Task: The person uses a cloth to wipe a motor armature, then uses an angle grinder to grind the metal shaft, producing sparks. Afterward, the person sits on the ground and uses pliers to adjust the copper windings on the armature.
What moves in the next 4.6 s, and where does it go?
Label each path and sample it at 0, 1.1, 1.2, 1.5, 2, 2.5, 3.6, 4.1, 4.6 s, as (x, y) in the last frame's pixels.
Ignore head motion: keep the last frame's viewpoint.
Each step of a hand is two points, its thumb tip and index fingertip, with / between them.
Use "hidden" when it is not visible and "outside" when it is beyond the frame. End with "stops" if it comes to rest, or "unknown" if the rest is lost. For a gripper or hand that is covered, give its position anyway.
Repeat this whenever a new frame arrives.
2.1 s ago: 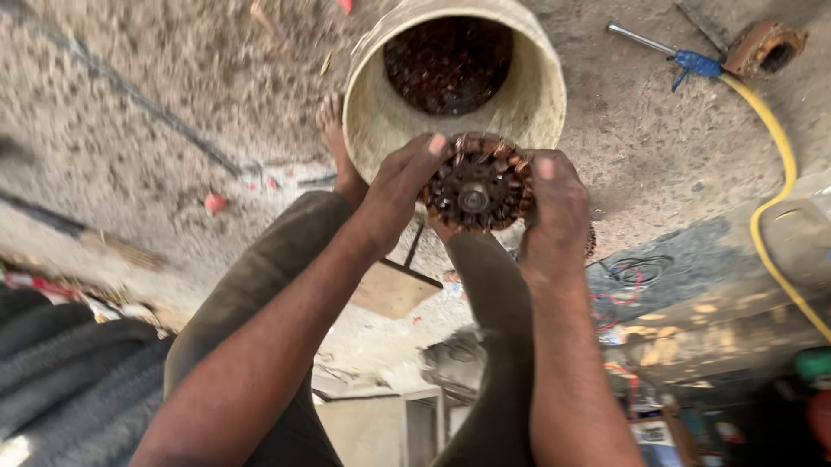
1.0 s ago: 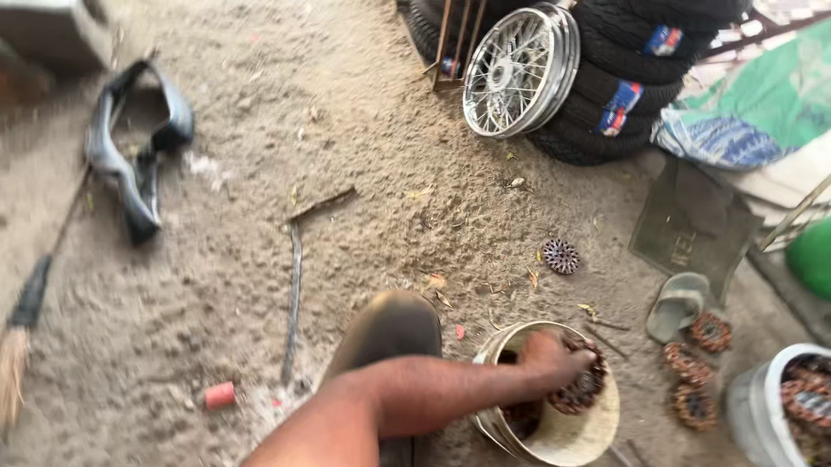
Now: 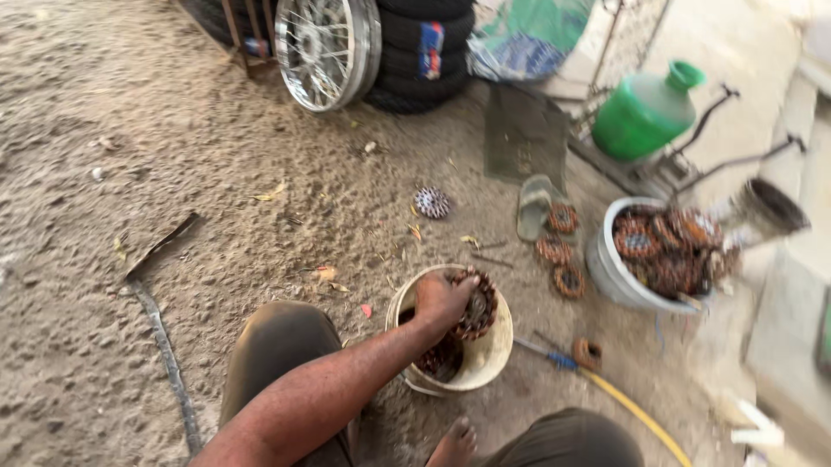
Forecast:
round copper-wound motor armature with shaft: (474, 306) (509, 325) (508, 321) (509, 346) (496, 302) (468, 263) (509, 306) (480, 285) (473, 282)
pliers with pink-red handles: hidden (563, 339) (548, 354) (519, 388) (573, 364) (541, 345) (493, 371) (497, 363) (507, 366)
left hand: (475, 280)/(464, 280) (490, 268)/(500, 297) (489, 272)/(506, 299) (506, 305)/(526, 330) (491, 289)/(498, 271) (462, 261)/(463, 231) (496, 320)/(522, 284) (481, 277)/(472, 266) (472, 269)/(464, 258)
right hand: (697, 431)/(712, 426) (522, 350)/(546, 334) (530, 350)/(553, 332) (522, 378)/(535, 361) (557, 364)/(586, 341) (526, 365)/(526, 355) (482, 391)/(488, 403) (485, 382)/(495, 375) (491, 396)/(491, 392)

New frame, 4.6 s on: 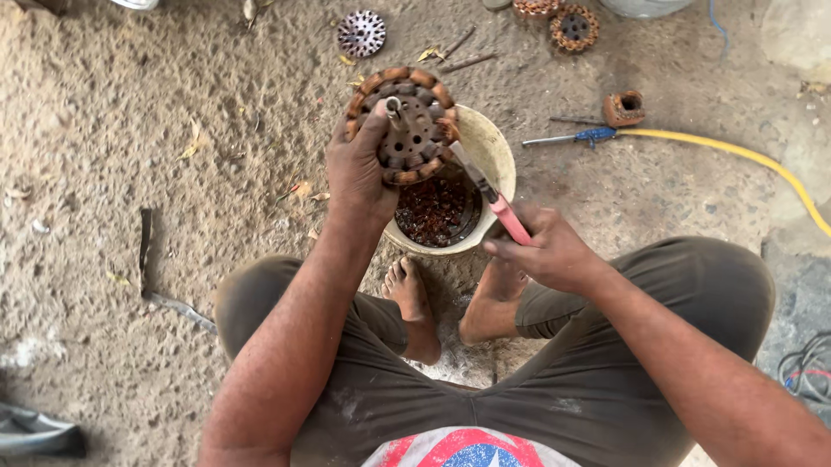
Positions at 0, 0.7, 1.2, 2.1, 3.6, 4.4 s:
round copper-wound motor armature with shaft: (403, 126) (393, 124) (411, 139) (419, 143) (428, 147) (409, 157)
pliers with pink-red handles: (496, 200) (505, 197) (510, 192) (502, 206) (508, 176) (507, 196)
left hand: (385, 112)/(379, 98) (371, 110)/(365, 99) (407, 127)/(396, 124) (412, 129)/(399, 122) (433, 144)/(413, 126) (391, 133)/(386, 136)
right hand: (488, 245)/(491, 236) (509, 246)/(515, 240) (510, 228)/(512, 196) (498, 236)/(507, 209) (520, 220)/(522, 185) (505, 225)/(511, 194)

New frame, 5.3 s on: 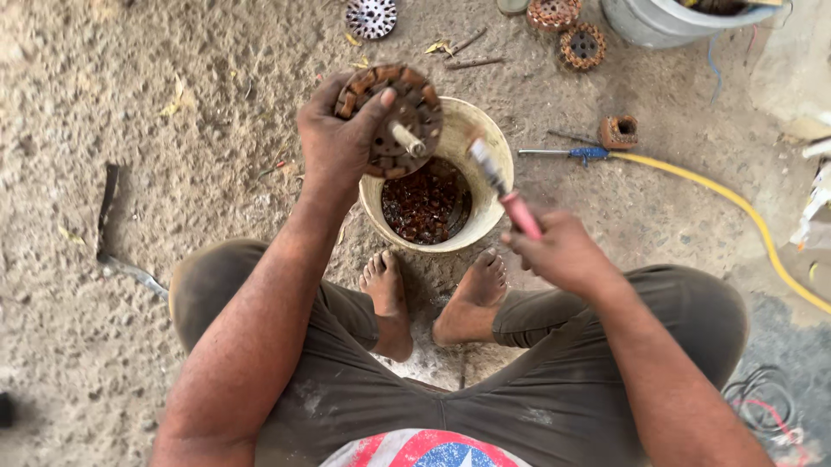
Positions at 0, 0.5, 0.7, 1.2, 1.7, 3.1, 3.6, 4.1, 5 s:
round copper-wound motor armature with shaft: (392, 122) (422, 150) (422, 150) (441, 159) (410, 158) (424, 160) (428, 170) (436, 178) (417, 173)
pliers with pink-red handles: (506, 196) (507, 216) (520, 184) (497, 189) (491, 223) (510, 206) (517, 189) (494, 197) (494, 229)
left hand: (390, 96)/(379, 86) (426, 134)/(411, 124) (428, 137)/(409, 125) (455, 158)/(431, 130) (420, 143)/(411, 111) (430, 142)/(415, 132) (438, 151)/(418, 143) (444, 170)/(422, 161) (419, 136)/(421, 125)
right hand: (506, 238)/(508, 232) (533, 254)/(530, 223) (529, 235)/(532, 199) (507, 228)/(519, 209) (494, 261)/(493, 247) (529, 251)/(524, 217) (532, 234)/(533, 199) (512, 227)/(517, 211) (507, 265)/(499, 262)

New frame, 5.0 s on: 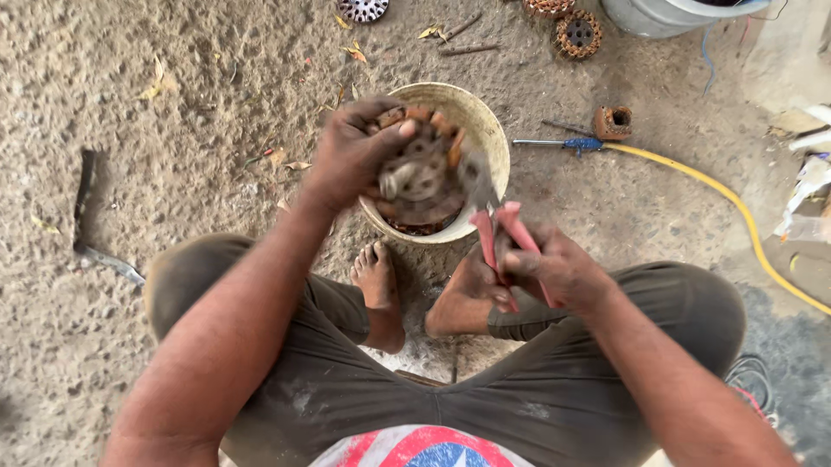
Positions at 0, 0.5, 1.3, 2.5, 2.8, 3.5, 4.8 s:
round copper-wound motor armature with shaft: (415, 162) (426, 152) (425, 175) (403, 145) (413, 149) (400, 129) (426, 143)
pliers with pink-red handles: (495, 221) (505, 171) (504, 180) (491, 210) (502, 193) (490, 174) (499, 178)
left hand: (419, 123)/(420, 112) (408, 118)/(410, 126) (435, 163)/(416, 144) (399, 98)/(398, 106) (403, 102)/(402, 120) (394, 92)/(374, 89) (437, 127)/(410, 103)
right hand: (508, 257)/(499, 254) (493, 209)/(507, 181) (527, 229)/(520, 195) (501, 248)/(487, 245) (491, 234)/(499, 228) (487, 218)/(495, 180) (500, 229)/(513, 195)

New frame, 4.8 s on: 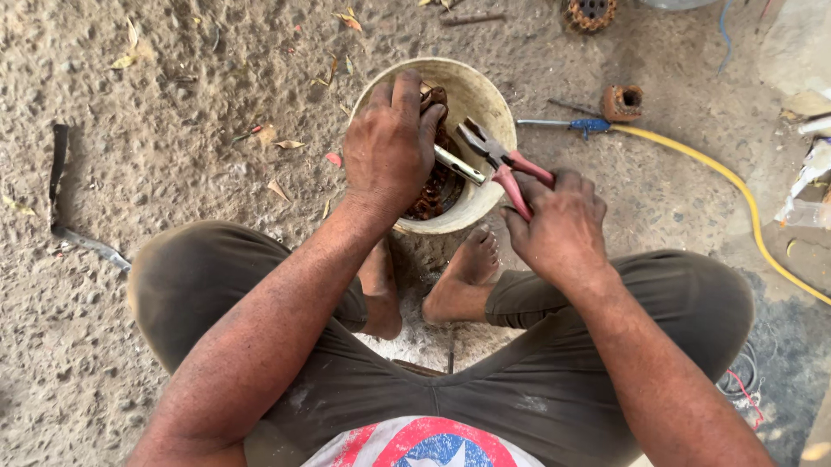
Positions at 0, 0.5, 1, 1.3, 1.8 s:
round copper-wound motor armature with shaft: (428, 126) (445, 136) (423, 113) (391, 116) (416, 134)
pliers with pink-red handles: (504, 163) (486, 187) (478, 182) (503, 163) (506, 161)
left hand: (441, 109)/(413, 81) (454, 123)/(433, 90) (386, 68)/(385, 76) (372, 68)/(365, 68) (429, 115)/(409, 97)
right hand: (504, 217)/(517, 182) (488, 224)/(501, 204) (472, 213)/(478, 180) (494, 211)/(498, 189) (522, 213)/(527, 175)

